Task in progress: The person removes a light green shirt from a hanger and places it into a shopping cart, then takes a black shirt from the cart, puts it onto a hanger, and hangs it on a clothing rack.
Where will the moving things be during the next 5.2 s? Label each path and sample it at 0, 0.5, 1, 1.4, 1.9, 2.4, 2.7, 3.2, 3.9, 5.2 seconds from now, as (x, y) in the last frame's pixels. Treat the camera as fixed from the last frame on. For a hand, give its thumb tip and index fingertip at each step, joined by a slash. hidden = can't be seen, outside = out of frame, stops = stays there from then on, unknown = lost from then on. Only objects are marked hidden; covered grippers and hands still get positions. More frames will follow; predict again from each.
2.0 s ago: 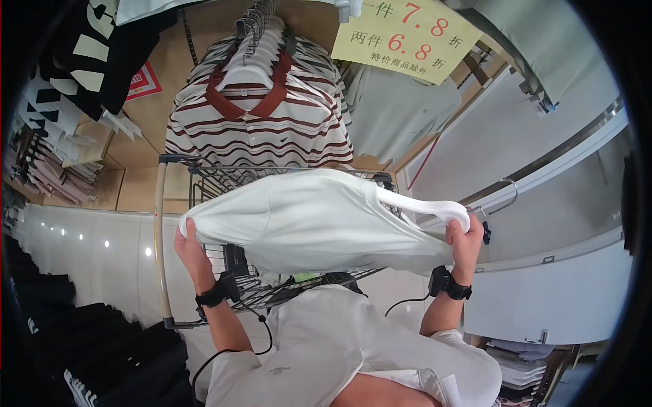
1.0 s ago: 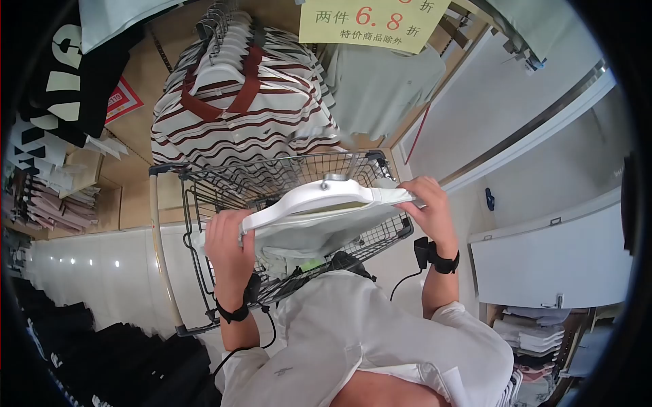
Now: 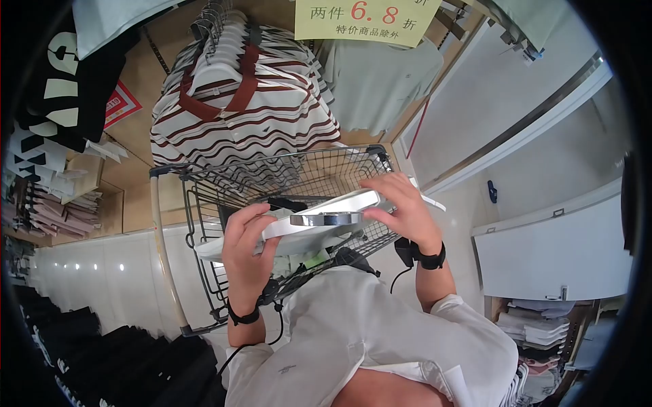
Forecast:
light green crew-neck T-shirt: (311, 240) (316, 229) (306, 202) (295, 224) (382, 276) (410, 303) (476, 225) (592, 225) (583, 279) (569, 222)
white plastic hanger: (321, 214) (319, 191) (377, 105) (426, 181) (514, 250) (524, 244) (597, 101) hidden hidden (615, 206)
left hand: (275, 236)/(271, 220) (269, 232)/(248, 210) (262, 224)/(243, 207) (250, 242)/(239, 232) (274, 270)/(267, 279) (291, 288)/(289, 296) (330, 287)/(297, 270) (468, 313)/(469, 288) (450, 314)/(454, 299) (507, 156)/(497, 121)
right hand: (365, 216)/(368, 185) (368, 203)/(375, 190) (425, 159)/(434, 149) (444, 168)/(449, 157) (501, 180)/(503, 164) (524, 193)/(535, 181) (582, 163)/(587, 158) unknown

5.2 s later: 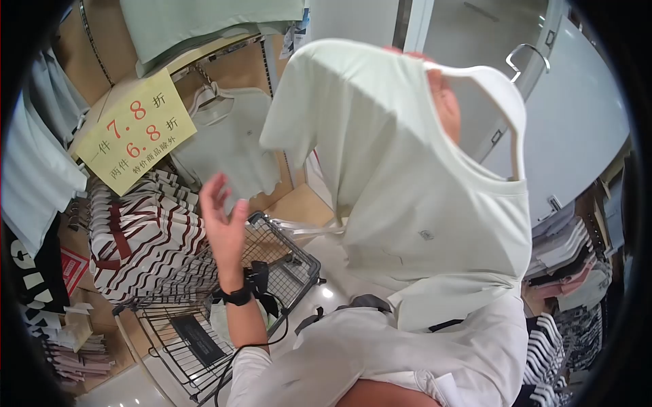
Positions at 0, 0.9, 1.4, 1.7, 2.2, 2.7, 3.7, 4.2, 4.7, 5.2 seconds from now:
light green crew-neck T-shirt: (413, 198) (383, 182) (357, 177) (364, 174) (361, 179) (370, 188) (373, 206) (366, 201) (347, 200) (347, 147)
white plastic hanger: (504, 97) (381, 82) (382, 93) (390, 88) (387, 95) (402, 98) (404, 119) (390, 109) (341, 103) (348, 78)
left hand: (250, 200)/(222, 176) (311, 141)/(306, 140) (320, 139)/(316, 137) (321, 153)/(317, 153) (329, 166)/(324, 163) (331, 165)/(321, 168) (338, 187)/(329, 182) (328, 181)/(315, 181) (290, 188)/(279, 189) (272, 195)/(270, 198)
right hand: (447, 65)/(414, 54) (455, 94)/(441, 104) (432, 34)/(420, 23) (391, 45)/(393, 42) (385, 60)/(390, 57) (408, 61)/(409, 58) (401, 74)/(394, 76) (382, 67)/(384, 72) (387, 122)/(379, 107) (388, 72)/(386, 69)

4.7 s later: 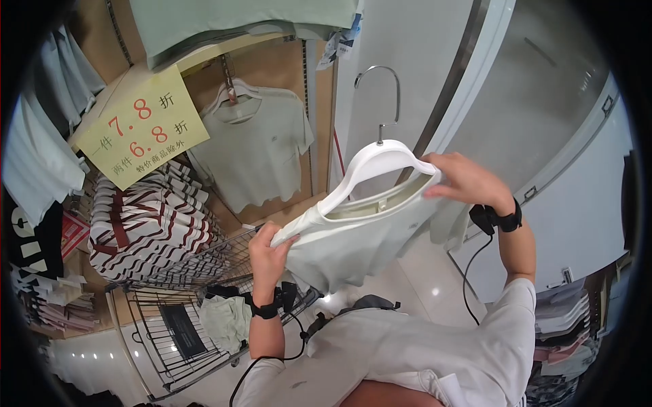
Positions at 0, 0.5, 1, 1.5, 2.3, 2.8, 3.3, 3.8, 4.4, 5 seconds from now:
light green crew-neck T-shirt: (362, 244) (375, 189) (327, 168) (252, 153) (256, 164) stops
white plastic hanger: (379, 158) (396, 121) (306, 100) (235, 98) (236, 100) (236, 100) (236, 100) (236, 100) (236, 100) hidden
left hand: (299, 236)/(286, 235) (282, 224)/(279, 226) (292, 259)/(291, 261) (302, 290)/(301, 295) (278, 322)/(276, 325) (233, 359)/(227, 360) (232, 351)/(229, 355) (229, 325)/(228, 329) (243, 313)/(236, 310) (244, 317)/(240, 315)
right hand: (429, 191)/(425, 167) (444, 119)/(443, 115) (346, 108)/(344, 107) (273, 100)/(272, 98) (318, 144)/(325, 133) (285, 301)/(287, 294) (282, 299)/(291, 299) stops

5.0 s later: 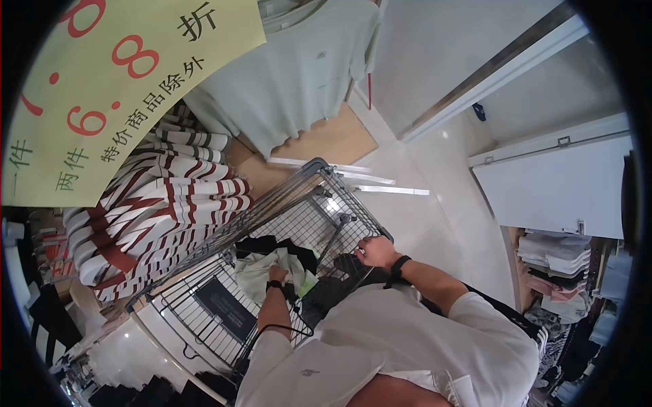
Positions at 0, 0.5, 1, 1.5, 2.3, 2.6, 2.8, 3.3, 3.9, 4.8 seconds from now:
light green polo shirt: (267, 275) (273, 275) (262, 311) (255, 319) (264, 312) (314, 253) (316, 245) (294, 278) (284, 282) (285, 280)
white plastic hanger: (393, 190) (393, 190) (393, 190) (393, 190) (393, 190) (393, 190) (393, 190) (393, 190) (391, 194) (408, 199)
left hand: (288, 270)/(282, 268) (265, 279)/(265, 276) (224, 371)/(208, 364) (235, 406)/(213, 399) (236, 381)/(218, 376) (299, 302)/(287, 288) (302, 294)/(295, 285) (249, 305)/(242, 296) (253, 307)/(248, 302) (251, 304)/(247, 298)
right hand: (358, 251)/(365, 250) (359, 252)/(364, 250) (357, 256)/(362, 251) (306, 294)/(298, 271) (297, 289)/(294, 280) (307, 305)/(291, 290) (314, 298)/(298, 284) (340, 278)/(330, 259) (388, 206)/(391, 192) (405, 201)/(404, 197)

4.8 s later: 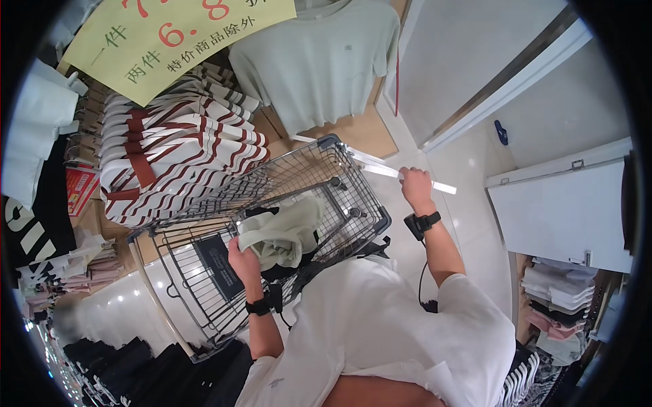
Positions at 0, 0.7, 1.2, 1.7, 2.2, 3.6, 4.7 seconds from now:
light green polo shirt: (282, 234) (280, 228) (277, 211) (253, 213) (291, 224) (272, 252) (258, 265)
white plastic hanger: (410, 179) (337, 221) (323, 222) (341, 219) (295, 196) (253, 239) (205, 288)
left hand: (245, 243)/(242, 237) (231, 225)/(222, 221) (256, 232)/(241, 214) (320, 251)/(285, 220) (240, 241)/(226, 237) (202, 291)/(192, 279) (186, 295)/(178, 291)
right hand: (406, 180)/(405, 176) (374, 234)/(368, 217) (360, 232)/(355, 211) (328, 227)/(323, 207) (339, 217)/(345, 204) (346, 176)/(341, 171) (300, 256)/(281, 236)

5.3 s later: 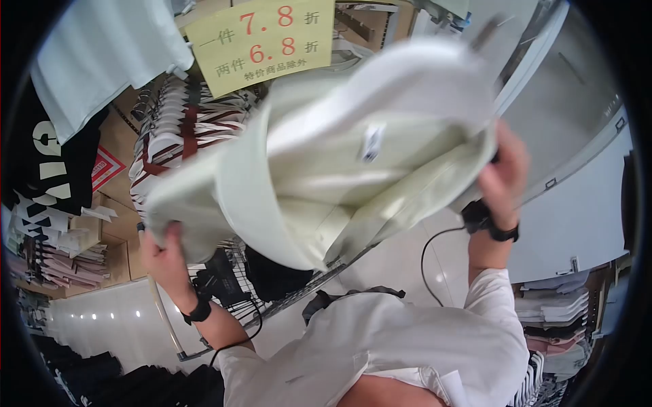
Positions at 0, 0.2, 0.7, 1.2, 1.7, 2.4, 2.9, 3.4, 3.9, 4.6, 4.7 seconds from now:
light green polo shirt: (326, 193) (368, 145) (476, 170) (499, 161) (420, 129) (337, 110) (335, 116) stops
white plastic hanger: (407, 71) (601, 89) (576, 91) (518, 101) (421, 78) (347, 50) (342, 69) stops
left hand: (177, 224)/(168, 219) (155, 220)/(161, 218) (359, 176)/(355, 178) (337, 226)/(335, 229) (311, 257)/(309, 260) (318, 262)/(317, 267) (321, 266)/(320, 273) (274, 252)/(274, 257) (250, 272)/(252, 278) (267, 269)/(257, 264) (268, 262)/(259, 253)
right hand: (468, 150)/(470, 122) (577, 123)/(583, 90) (597, 122)/(599, 103) (545, 118)/(542, 103) (451, 91)/(447, 81) (376, 57)/(372, 50) (385, 81)/(394, 68) (367, 218)/(370, 211) (370, 233)/(376, 218) stops

